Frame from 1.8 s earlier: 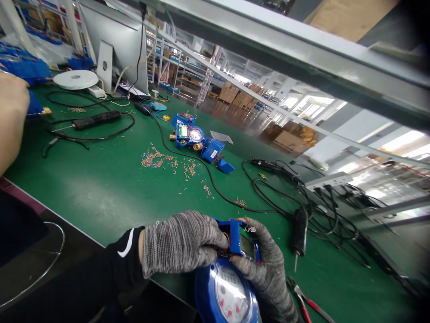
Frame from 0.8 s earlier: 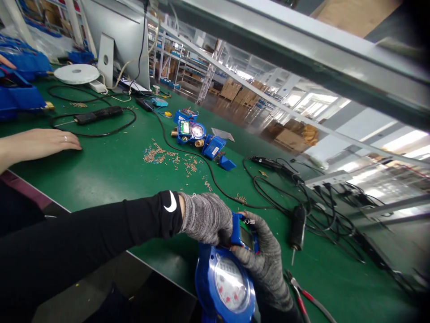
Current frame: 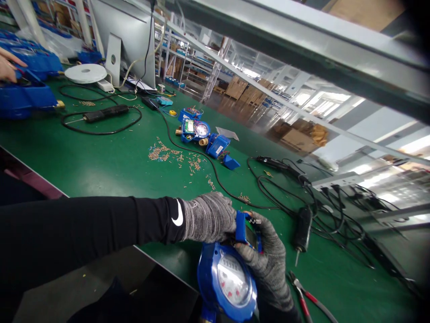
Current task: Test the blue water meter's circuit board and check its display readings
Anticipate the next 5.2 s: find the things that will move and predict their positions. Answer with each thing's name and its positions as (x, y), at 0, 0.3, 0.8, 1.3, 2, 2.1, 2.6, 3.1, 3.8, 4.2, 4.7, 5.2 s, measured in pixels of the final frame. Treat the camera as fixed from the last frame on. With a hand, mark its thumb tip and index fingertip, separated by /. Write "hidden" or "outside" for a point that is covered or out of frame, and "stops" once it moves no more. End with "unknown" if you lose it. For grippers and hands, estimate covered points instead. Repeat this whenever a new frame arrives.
blue water meter with exposed circuit board: (231, 265) (232, 263) (234, 263) (228, 265) (231, 260) (229, 255) (232, 254) (228, 261) (245, 271) (256, 280) stops
left hand: (229, 238)/(225, 232) (237, 236)/(233, 230) (242, 254)/(227, 237) (234, 243)/(228, 234) (238, 245)/(229, 239) (237, 243)/(227, 238) (235, 245)/(228, 237) (217, 234)/(213, 217) (247, 256)/(233, 218) (252, 263)/(236, 221) (246, 255)/(238, 221) (250, 256)/(236, 220)
right hand: (236, 241)/(249, 216) (237, 239)/(251, 216) (238, 237)/(248, 215) (231, 237)/(244, 215) (230, 242)/(245, 216) (230, 243)/(244, 216) (228, 248)/(238, 215) (218, 248)/(222, 211) (238, 263)/(235, 218) (271, 278)/(256, 215) (285, 251)/(268, 222) (270, 272)/(273, 262)

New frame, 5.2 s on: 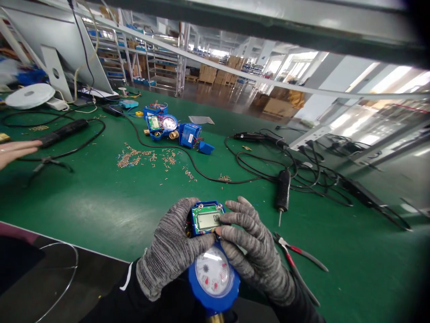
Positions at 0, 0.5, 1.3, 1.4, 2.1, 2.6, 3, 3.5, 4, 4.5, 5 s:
blue water meter with exposed circuit board: (211, 254) (213, 257) (217, 254) (218, 254) (219, 251) (223, 236) (222, 234) (223, 233) (227, 228) (221, 231) (222, 232)
left hand: (210, 232)/(197, 203) (216, 239)/(202, 205) (219, 235)/(204, 207) (219, 235)/(204, 207) (217, 234)/(201, 206) (222, 230)/(205, 206) (223, 230)/(205, 204) (219, 229)/(202, 203) unknown
right hand: (226, 242)/(220, 233) (223, 241)/(219, 237) (239, 251)/(241, 226) (239, 252)/(242, 226) (245, 254)/(246, 229) (248, 251)/(247, 224) (237, 249)/(237, 221) (245, 253)/(247, 225) stops

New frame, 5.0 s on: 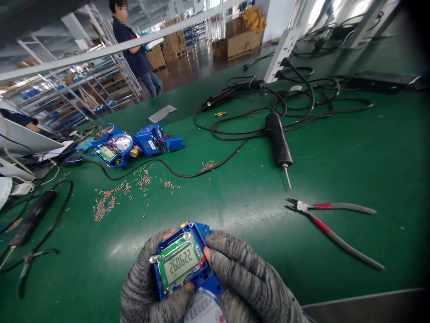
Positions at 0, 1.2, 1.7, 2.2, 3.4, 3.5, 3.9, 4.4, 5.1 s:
blue water meter with exposed circuit board: (191, 284) (199, 299) (204, 295) (207, 288) (195, 282) (196, 283) (199, 284) (201, 285) (201, 288)
left hand: (190, 278)/(169, 239) (183, 282)/(182, 265) (182, 284)/(191, 271) (183, 280)/(183, 255) (177, 280)/(155, 254) (177, 280)/(156, 253) (183, 285)/(162, 252) (192, 284)/(167, 251) (188, 283)/(163, 253)
right hand: (231, 303)/(215, 259) (233, 307)/(222, 262) (234, 319)/(221, 267) (255, 289)/(236, 247) (233, 280)/(218, 250) (235, 269)/(223, 248) (224, 252)/(216, 254) (234, 282)/(211, 253) (230, 238)/(216, 244)

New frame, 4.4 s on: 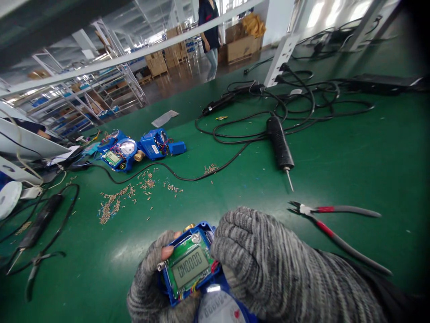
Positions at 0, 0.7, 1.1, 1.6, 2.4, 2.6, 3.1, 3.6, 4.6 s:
blue water meter with exposed circuit board: (205, 285) (205, 287) (204, 290) (202, 292) (202, 292) (202, 291) (208, 290) (213, 292) (216, 296)
left hand: (196, 285)/(172, 252) (192, 284)/(168, 254) (193, 285)/(166, 257) (195, 290)/(167, 257) (194, 292)/(167, 259) (194, 290)/(170, 259) (198, 283)/(170, 244) (207, 289)/(185, 235) (199, 275)/(185, 240)
right hand: (237, 282)/(215, 255) (231, 239)/(218, 245) (224, 250)/(215, 251) (239, 283)/(220, 266) (235, 310)/(219, 265) (237, 311)/(220, 266) (240, 304)/(225, 261) outside/(234, 263) (243, 273)/(233, 233)

